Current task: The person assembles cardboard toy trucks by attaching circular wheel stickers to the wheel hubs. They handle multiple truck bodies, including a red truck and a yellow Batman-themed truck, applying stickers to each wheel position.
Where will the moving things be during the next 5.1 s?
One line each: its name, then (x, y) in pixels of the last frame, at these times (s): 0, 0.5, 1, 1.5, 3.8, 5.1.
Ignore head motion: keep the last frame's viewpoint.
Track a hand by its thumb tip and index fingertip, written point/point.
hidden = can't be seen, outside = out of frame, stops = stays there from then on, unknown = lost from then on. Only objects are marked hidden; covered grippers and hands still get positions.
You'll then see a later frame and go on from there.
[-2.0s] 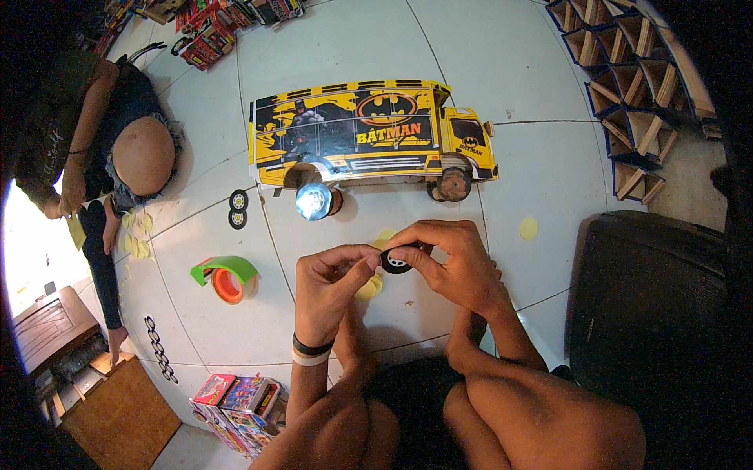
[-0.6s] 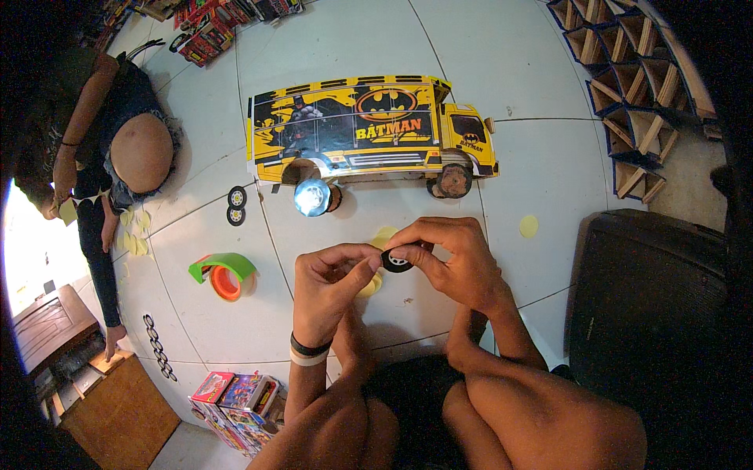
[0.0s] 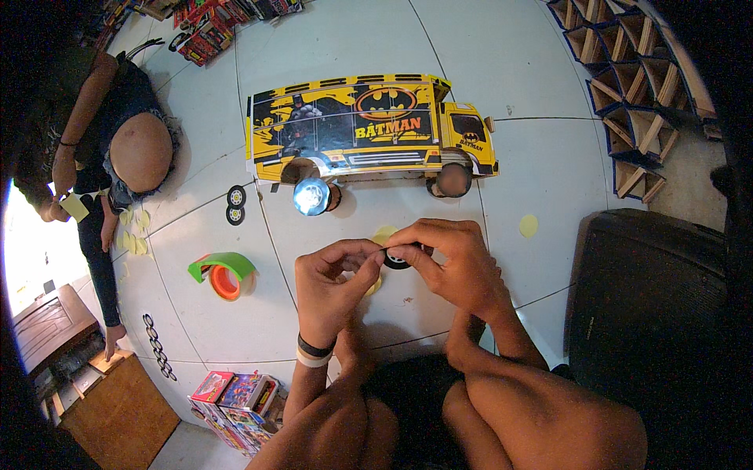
black round wheel sticker: (398, 255) (399, 252) (399, 260) (401, 259) (454, 181) (451, 182)
left hand: (379, 258)/(378, 250) (375, 256)/(375, 250) (379, 261)/(381, 256) (377, 260)/(382, 254) (447, 186)/(429, 175) (447, 188)/(436, 176)
right hand: (395, 254)/(392, 245) (396, 246)/(396, 238) (396, 254)/(396, 246) (400, 253)/(398, 246) (476, 185)/(495, 185) (464, 176)/(458, 184)

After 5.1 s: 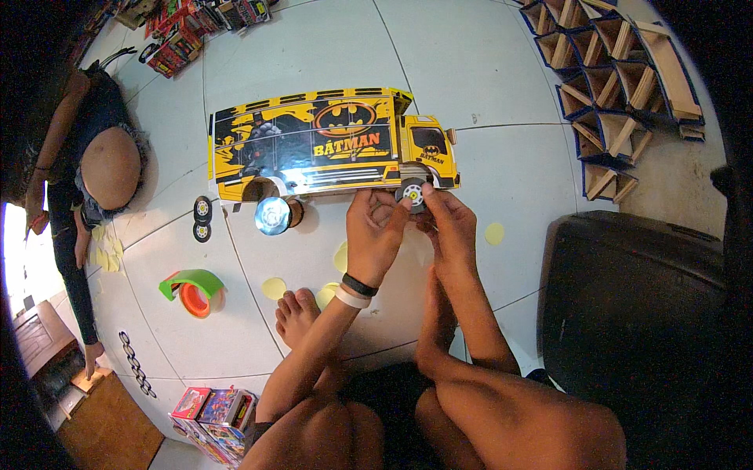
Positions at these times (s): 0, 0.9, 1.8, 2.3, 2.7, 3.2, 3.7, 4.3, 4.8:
yellow Batman toy truck: (329, 146) (329, 147) (323, 151) (310, 129) (351, 144) (326, 195) (285, 171) (223, 124) outside
black round wheel sticker: (413, 195) (416, 192) (421, 196) (396, 209) (328, 270) hidden hidden hidden hidden
left hand: (408, 201)/(398, 189) (392, 201)/(401, 199) (365, 187)/(360, 178) (367, 181)/(347, 162) (324, 174)/(338, 184) (295, 286)/(320, 211) (315, 204)/(321, 194) (284, 168)/(277, 155) (321, 175)/(304, 154)
right hand: (426, 189)/(421, 196) (406, 199)/(413, 197) (436, 230)/(432, 224) (442, 231)/(440, 232) (493, 169)/(425, 163) (393, 216)/(398, 186) (368, 180)/(339, 111) (328, 116)/(291, 140) outside

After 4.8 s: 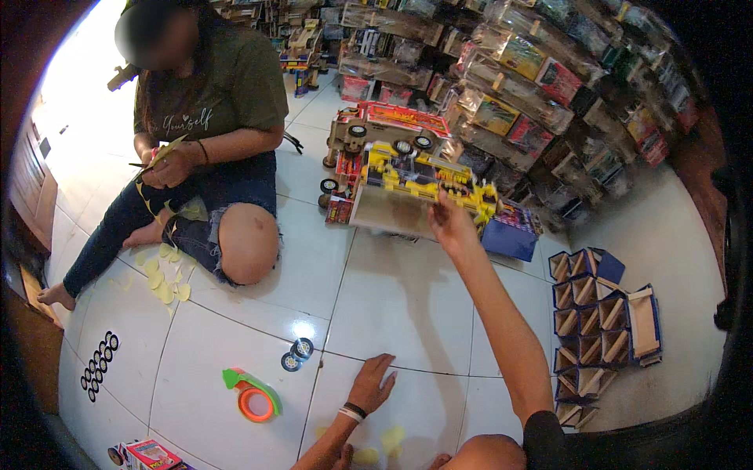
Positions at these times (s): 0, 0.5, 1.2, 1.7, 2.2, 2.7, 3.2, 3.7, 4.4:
yellow Batman toy truck: (418, 192) (400, 164) (406, 168) stops
red and blue cartoon toy truck: outside outside outside outside outside outside outside (340, 380) (446, 350)
left hand: (395, 375)/(392, 357) (389, 381)/(392, 368) (386, 381)/(392, 368) (382, 390)/(389, 381) outside/(185, 454) outside (345, 448)/(347, 440) (342, 440)/(350, 403) (449, 370)/(479, 350)
right hand: (442, 191)/(439, 191) (412, 158)/(413, 156) (410, 162)/(400, 173) (426, 370)/(419, 342) (426, 380)/(431, 360) (422, 383)/(431, 363) (421, 386)/(430, 366) (380, 426)/(393, 399) (400, 441)/(398, 430)

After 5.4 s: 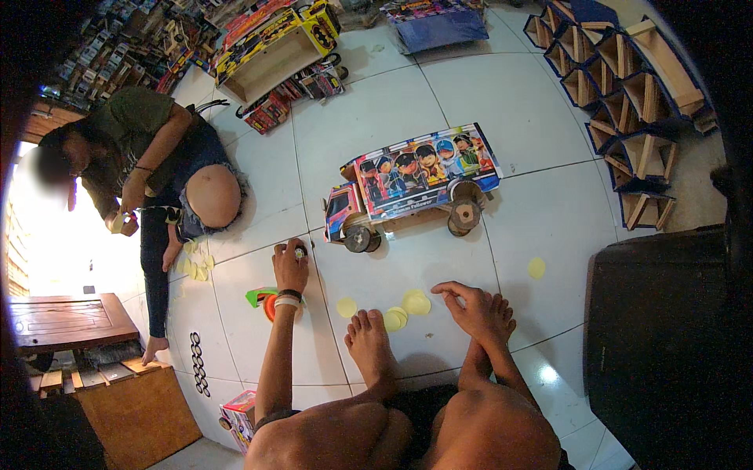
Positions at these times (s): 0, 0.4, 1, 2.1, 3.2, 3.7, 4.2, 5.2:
black round wheel sticker: (299, 251) (319, 272) (393, 283) (434, 266) (436, 267) (434, 267) (435, 265) (440, 268)
black round wheel sticker: (309, 271) (316, 277) (383, 280) hidden hidden hidden hidden (385, 269)
left hand: (303, 259)/(298, 243) (325, 274)/(321, 262) (385, 280)/(381, 274) (425, 266)/(424, 262) (423, 273)/(422, 267) (422, 270)/(420, 264) (425, 272)/(420, 264) (423, 277)/(422, 269)
right hand: (448, 296)/(442, 291) (442, 289)/(436, 282) (416, 285)/(419, 270) (431, 268)/(434, 270) (434, 271)/(435, 271) (431, 277)/(431, 272) (435, 272)/(434, 274) (439, 271)/(438, 271)

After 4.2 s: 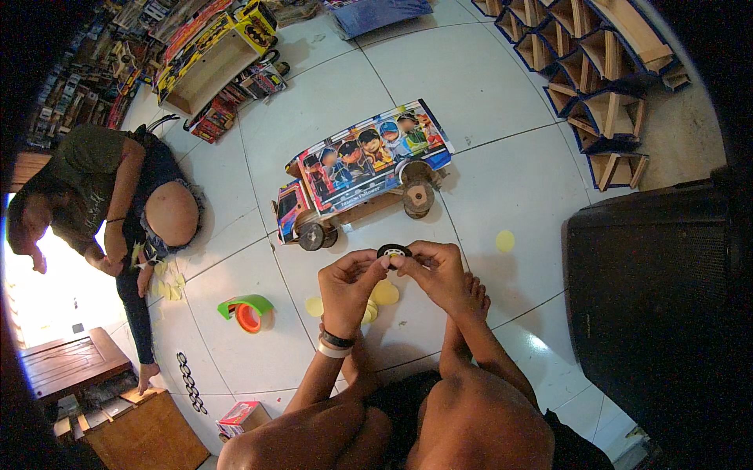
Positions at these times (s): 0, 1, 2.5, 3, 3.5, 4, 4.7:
black round wheel sticker: (393, 254) (398, 257) (405, 251) (406, 251) (403, 254) (414, 262) (419, 194)
yellow round sticker backing: hidden hidden hidden hidden hidden (399, 268) (396, 305)
left hand: (384, 262)/(379, 254) (382, 267)/(382, 259) (384, 263)/(388, 257) (386, 266)/(388, 258) (383, 267)/(389, 264) (384, 275)/(393, 276) (405, 203)/(407, 200)
right hand: (395, 261)/(395, 262) (398, 259)/(398, 260) (402, 253)/(401, 259) (404, 254)/(403, 260) (400, 257)/(399, 256) (423, 263)/(420, 253) (430, 198)/(448, 177)

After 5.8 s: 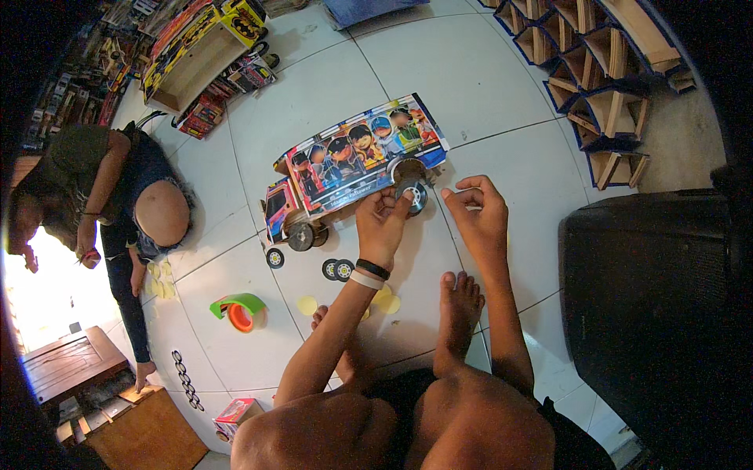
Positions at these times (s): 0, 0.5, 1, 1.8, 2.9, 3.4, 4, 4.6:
left hand: (409, 194)/(402, 192) (406, 195)/(402, 192) (397, 202)/(398, 191) (379, 192)/(392, 193) (308, 211)/(321, 206) (324, 203)/(323, 203) (303, 208)/(321, 201) (303, 207)/(321, 199)
right hand: (442, 194)/(455, 189) (417, 193)/(418, 193) (402, 192)/(415, 201) (388, 200)/(398, 196) (419, 187)/(407, 198) (392, 210)/(405, 190) (410, 188)/(401, 200) (386, 198)/(393, 189)

